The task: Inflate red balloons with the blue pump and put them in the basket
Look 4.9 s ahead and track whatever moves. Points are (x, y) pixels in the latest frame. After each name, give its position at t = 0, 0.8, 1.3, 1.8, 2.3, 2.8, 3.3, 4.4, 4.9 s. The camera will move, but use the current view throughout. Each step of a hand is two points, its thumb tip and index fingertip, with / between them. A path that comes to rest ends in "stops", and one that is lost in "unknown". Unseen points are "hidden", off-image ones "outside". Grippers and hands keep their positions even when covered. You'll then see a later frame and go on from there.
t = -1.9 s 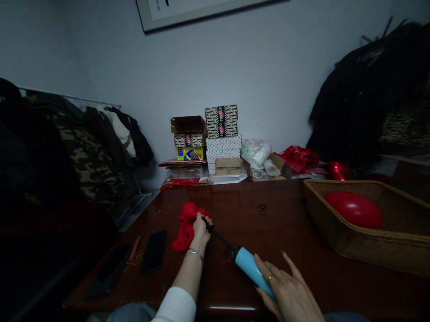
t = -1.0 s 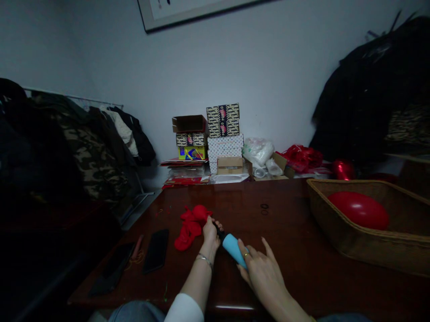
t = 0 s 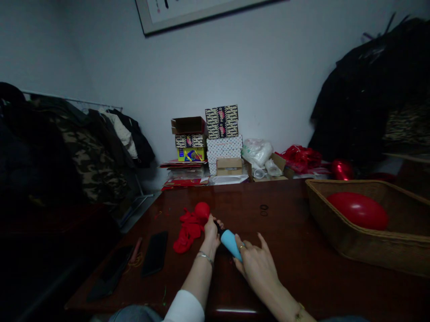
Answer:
blue hand pump: (231, 243) (245, 259) (230, 242) (240, 249) (237, 242) (236, 244) (242, 248) (242, 248) (234, 241)
red balloon: (202, 211) (194, 209) (201, 209) (192, 204) (206, 206) (199, 207) (196, 206) (193, 202) (205, 207)
left hand: (213, 214)/(214, 220) (204, 211)/(206, 216) (211, 213)/(214, 218) (201, 205)/(202, 210) (216, 211)/(218, 216) (209, 209)/(211, 213) (207, 206)/(208, 210) (204, 203)/(204, 208) (215, 209)/(218, 215)
right hand: (239, 258)/(236, 237) (258, 277)/(248, 250) (238, 256)/(235, 236) (252, 265)/(243, 240) (247, 257)/(242, 235) (247, 260)/(242, 236) (254, 264)/(247, 238) (258, 266)/(248, 239) (244, 254)/(241, 232)

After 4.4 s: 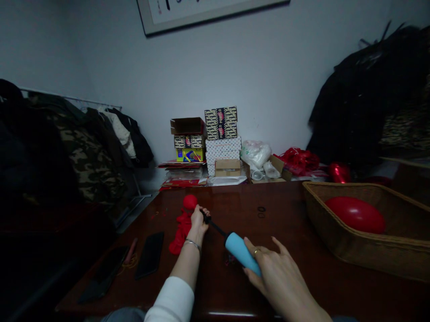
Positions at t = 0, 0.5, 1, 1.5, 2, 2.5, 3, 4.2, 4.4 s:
blue hand pump: (238, 250) (230, 242) (236, 249) (234, 244) (231, 246) (239, 250) (230, 243) stops
red balloon: (190, 203) (201, 208) (191, 205) (201, 207) (196, 209) (194, 206) (202, 209) (201, 210) (201, 215)
left hand: (200, 204)/(201, 208) (212, 210)/(214, 216) (202, 207)/(202, 210) (211, 210)/(213, 215) (206, 211)/(207, 215) (205, 207)/(205, 211) (213, 213)/(215, 218) (211, 214)/(210, 213) (209, 212)/(211, 215)
right hand: (253, 268)/(244, 241) (239, 256)/(237, 234) (249, 267)/(242, 240) (244, 259)/(240, 236) (241, 262)/(237, 238) (251, 266)/(245, 240) (239, 258)/(237, 235) (242, 257)/(238, 236) (242, 255)/(239, 234)

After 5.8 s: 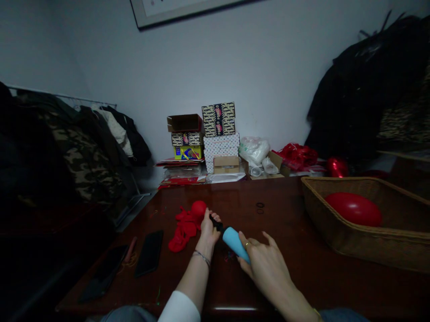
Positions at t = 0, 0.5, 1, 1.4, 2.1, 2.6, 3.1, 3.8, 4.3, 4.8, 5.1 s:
red balloon: (199, 209) (196, 207) (188, 210) (196, 211) (186, 205) (202, 210) (190, 206) (203, 210) (189, 207) (185, 205) (199, 208)
left hand: (209, 208)/(210, 214) (206, 206)/(207, 211) (199, 207)/(199, 211) (207, 211)/(209, 216) (198, 203)/(199, 208) (212, 211)/(215, 217) (202, 205)/(202, 210) (213, 211)/(216, 217) (201, 206)/(202, 210) (199, 204)/(200, 209) (210, 209)/(212, 214)
right hand: (244, 256)/(239, 234) (242, 257)/(237, 233) (251, 263)/(243, 237) (238, 255)/(234, 234) (254, 264)/(245, 238) (240, 254)/(237, 233) (247, 262)/(242, 237) (240, 255)/(238, 233) (242, 263)/(238, 237) (249, 263)/(244, 238) (239, 255)/(237, 233)

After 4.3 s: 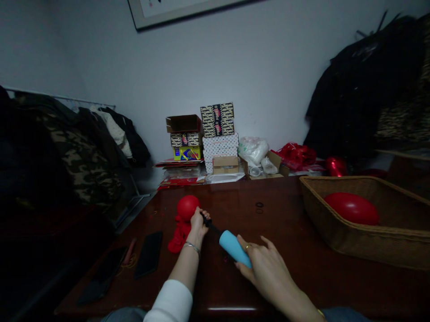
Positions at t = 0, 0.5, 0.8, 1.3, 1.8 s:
red balloon: (188, 207) (184, 206) (198, 208) (192, 208) (191, 208)
left hand: (200, 207)/(201, 211) (198, 205)/(200, 209) (210, 209)/(212, 215) (204, 208)/(205, 213) (204, 207)/(204, 211)

